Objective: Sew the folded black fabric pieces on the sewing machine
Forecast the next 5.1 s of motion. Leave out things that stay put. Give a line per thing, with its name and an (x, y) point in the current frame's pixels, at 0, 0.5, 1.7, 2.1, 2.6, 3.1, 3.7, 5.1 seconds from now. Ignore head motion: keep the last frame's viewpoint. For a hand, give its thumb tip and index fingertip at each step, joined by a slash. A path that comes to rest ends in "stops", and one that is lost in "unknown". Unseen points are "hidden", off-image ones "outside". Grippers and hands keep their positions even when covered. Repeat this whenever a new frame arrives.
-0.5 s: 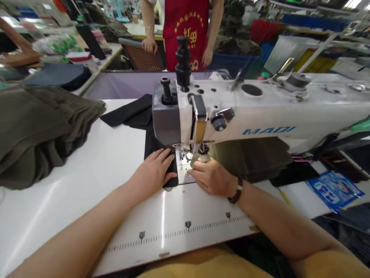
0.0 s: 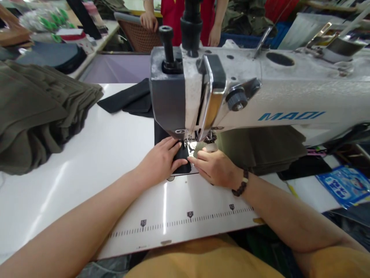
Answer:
folded black fabric piece: (168, 144) (169, 142) (170, 140) (168, 141) (166, 136) (164, 133) (163, 131) (146, 151)
left hand: (187, 160)/(182, 144) (186, 159)/(182, 145) (186, 158)/(181, 148) (184, 164)/(182, 164) (182, 156)/(184, 154) (179, 150)/(181, 150) (179, 151)/(181, 150) (178, 163)/(183, 161)
right hand: (195, 165)/(191, 163) (195, 163)/(191, 162) (195, 163)/(189, 160) (191, 169)/(191, 166) (192, 164)/(190, 157) (191, 164)/(189, 156) (192, 163)/(190, 157) (188, 169)/(187, 158)

